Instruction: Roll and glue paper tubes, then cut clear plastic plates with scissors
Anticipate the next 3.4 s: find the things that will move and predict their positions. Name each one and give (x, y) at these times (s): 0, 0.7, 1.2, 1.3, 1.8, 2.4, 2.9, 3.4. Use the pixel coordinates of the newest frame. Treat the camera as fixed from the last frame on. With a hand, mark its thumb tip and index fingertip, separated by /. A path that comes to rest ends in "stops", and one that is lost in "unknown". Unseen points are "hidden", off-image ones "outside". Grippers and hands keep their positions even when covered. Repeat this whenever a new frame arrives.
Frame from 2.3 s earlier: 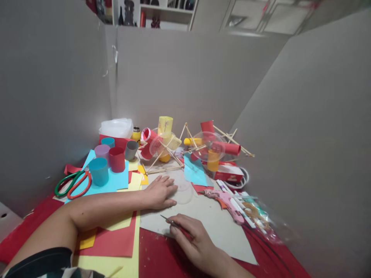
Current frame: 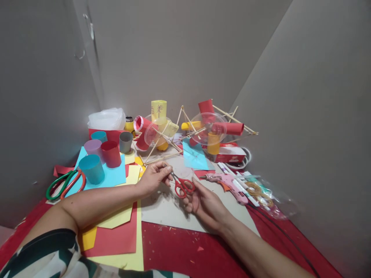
small red-handled scissors: (181, 185) (183, 196) (181, 194) (182, 196) (182, 196) (182, 197) stops
left hand: (176, 167)/(169, 173) (178, 171)/(178, 176) (180, 176)/(175, 179) (180, 177)/(175, 179) (180, 178)/(177, 181) (179, 181)/(178, 183) stops
right hand: (187, 179)/(180, 185) (180, 205)/(180, 210) (179, 208)/(178, 211) (179, 208)/(178, 211) (180, 208)/(176, 213) (179, 208)/(177, 213) (179, 209)/(178, 214) (180, 211)/(177, 215)

